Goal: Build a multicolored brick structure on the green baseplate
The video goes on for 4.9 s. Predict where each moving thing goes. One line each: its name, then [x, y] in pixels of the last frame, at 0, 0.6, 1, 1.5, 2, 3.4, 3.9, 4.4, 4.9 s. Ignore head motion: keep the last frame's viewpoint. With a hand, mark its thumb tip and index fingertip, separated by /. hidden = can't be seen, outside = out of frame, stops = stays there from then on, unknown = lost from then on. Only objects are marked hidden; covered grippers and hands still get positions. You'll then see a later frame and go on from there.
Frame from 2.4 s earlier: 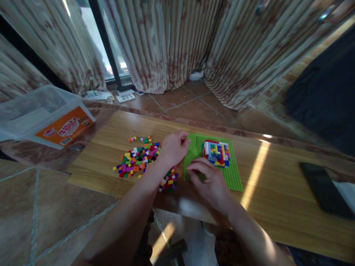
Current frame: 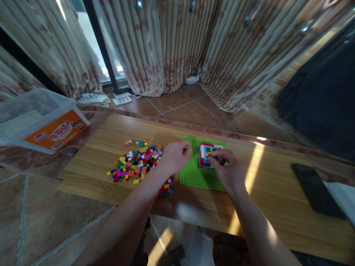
small lavender brick: hidden hidden hidden hidden [180, 177] [201, 163] [205, 160] [218, 154] [212, 158]
left hand: [189, 150]/[191, 147] [185, 146]/[188, 144] [183, 144]/[186, 145] [184, 145]/[186, 146] [185, 146]/[188, 145] [204, 161]/[202, 161] [208, 160]/[205, 160] [199, 152]/[199, 154] [198, 155]/[199, 157]
right hand: [210, 156]/[210, 156] [215, 156]/[213, 157] [173, 194]/[170, 192] [170, 193]/[171, 190] [181, 179]/[180, 179] [203, 166]/[202, 165] [204, 163]/[202, 161] [219, 156]/[218, 154] [216, 160]/[213, 159]

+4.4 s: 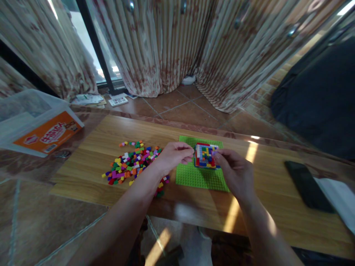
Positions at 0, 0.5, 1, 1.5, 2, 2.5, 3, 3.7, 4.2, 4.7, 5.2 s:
small lavender brick: [213, 154] [208, 158] [207, 159] [207, 159] [207, 159] [207, 159] [207, 158] [207, 157] [207, 158] [207, 157] hidden
left hand: [195, 152]/[194, 154] [194, 155]/[195, 156] [193, 155]/[193, 156] [193, 155]/[194, 158] [192, 156]/[194, 159] [192, 157]/[194, 159] [192, 157]/[194, 160] [198, 159]/[200, 160] [199, 159]/[200, 159] [200, 159]/[197, 157] [184, 138]/[182, 143]
right hand: [214, 156]/[213, 153] [211, 159]/[208, 158] [210, 158]/[208, 158] [210, 158]/[208, 158] [211, 158]/[208, 158] [212, 159]/[209, 158] [211, 157]/[210, 160] [211, 157]/[209, 158] [210, 157]/[208, 158] [210, 158]/[208, 159] [217, 154]/[214, 155]

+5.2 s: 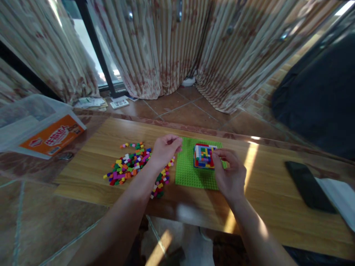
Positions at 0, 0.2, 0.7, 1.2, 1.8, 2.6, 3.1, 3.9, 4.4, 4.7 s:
small pale pink brick: hidden hidden [165, 179] [165, 180] [197, 155] [189, 149] [194, 156] hidden hidden hidden
left hand: [183, 139]/[182, 144] [175, 134]/[174, 139] [175, 136]/[175, 140] [177, 138]/[178, 141] [198, 160]/[202, 162] [189, 151]/[191, 156] [194, 158]/[195, 161] stops
right hand: [216, 154]/[213, 155] [192, 168]/[188, 167] [166, 185]/[164, 178] [169, 181]/[166, 180] [200, 159]/[197, 155] [209, 160]/[204, 159] [202, 162]/[196, 160] [202, 161]/[197, 162] stops

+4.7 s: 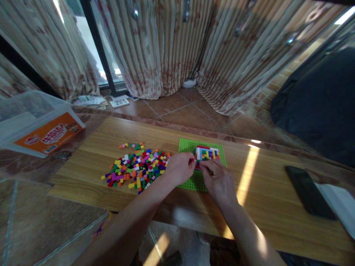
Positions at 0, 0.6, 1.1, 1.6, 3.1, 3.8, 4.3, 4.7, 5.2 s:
small pale pink brick: hidden hidden [194, 157] [204, 157] [202, 164] [202, 164] hidden hidden hidden
small red brick: hidden hidden hidden hidden hidden hidden [196, 156] [202, 160] [208, 161]
left hand: [193, 162]/[194, 165] [194, 162]/[194, 166] [191, 159]/[196, 163] [202, 161]/[205, 164] [195, 158]/[197, 161] [196, 160]/[198, 162] [195, 157]/[198, 160] [200, 160]/[203, 168] [193, 153]/[192, 162]
right hand: [203, 165]/[198, 166] [203, 166]/[197, 167] [211, 162]/[206, 160] [207, 161]/[202, 157] [205, 163]/[202, 165] [205, 164]/[201, 166] [206, 163]/[202, 164] [206, 163]/[200, 159] [212, 161]/[209, 162]

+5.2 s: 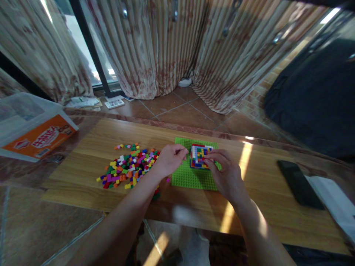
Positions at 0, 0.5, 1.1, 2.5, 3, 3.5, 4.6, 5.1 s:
small magenta brick: [168, 180] hidden hidden [168, 181] [178, 176] [212, 160] [200, 163] [200, 162]
left hand: [188, 151]/[188, 160] [193, 158]/[193, 163] [195, 158]/[194, 163] [174, 142]/[175, 148] [177, 144]/[178, 150] [177, 144]/[177, 150] [176, 146]/[179, 149] [177, 148]/[181, 150]
right hand: [207, 159]/[204, 160] [201, 160]/[200, 163] [201, 160]/[198, 164] [170, 182]/[167, 182] [179, 178]/[178, 178] [214, 161]/[212, 160] [203, 162]/[203, 164] [203, 161]/[201, 164]

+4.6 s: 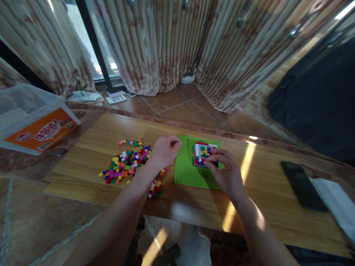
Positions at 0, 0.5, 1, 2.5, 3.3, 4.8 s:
small green brick: hidden hidden hidden [185, 165] [213, 158] [209, 159]
right hand: [206, 161]/[206, 162] [206, 160]/[204, 162] [216, 157]/[214, 156] [189, 168]/[183, 164] [216, 160]/[212, 158] [210, 158]/[211, 156]

